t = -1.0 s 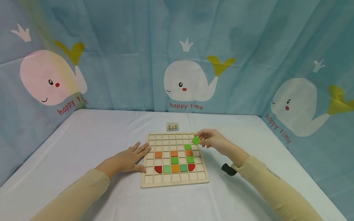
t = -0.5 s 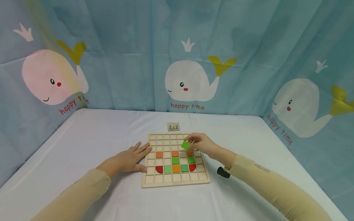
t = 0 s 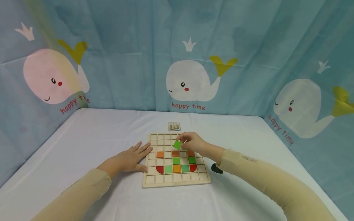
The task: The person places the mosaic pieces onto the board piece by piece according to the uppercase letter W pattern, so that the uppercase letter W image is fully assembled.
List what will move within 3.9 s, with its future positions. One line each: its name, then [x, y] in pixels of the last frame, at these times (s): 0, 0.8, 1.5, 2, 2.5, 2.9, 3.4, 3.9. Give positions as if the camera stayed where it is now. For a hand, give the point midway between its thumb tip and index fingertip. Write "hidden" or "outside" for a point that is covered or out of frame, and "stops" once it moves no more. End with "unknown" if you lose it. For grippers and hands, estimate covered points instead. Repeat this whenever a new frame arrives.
green square mosaic tile: [178, 144] [165, 146] [160, 148] stops
right hand: [175, 144] [161, 145] [157, 147] [161, 146] [181, 143] [200, 142] [213, 148] [225, 159]

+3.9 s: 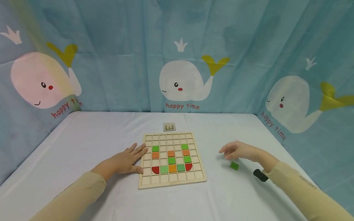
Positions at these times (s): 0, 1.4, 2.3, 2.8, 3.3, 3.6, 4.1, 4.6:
green square mosaic tile: [235, 166] [235, 165] [222, 160] [206, 156] [195, 156] [188, 157] [180, 157] [174, 156]
right hand: [220, 157] [232, 167] [218, 160] [202, 155] [191, 156] [184, 157] [177, 157] [170, 156]

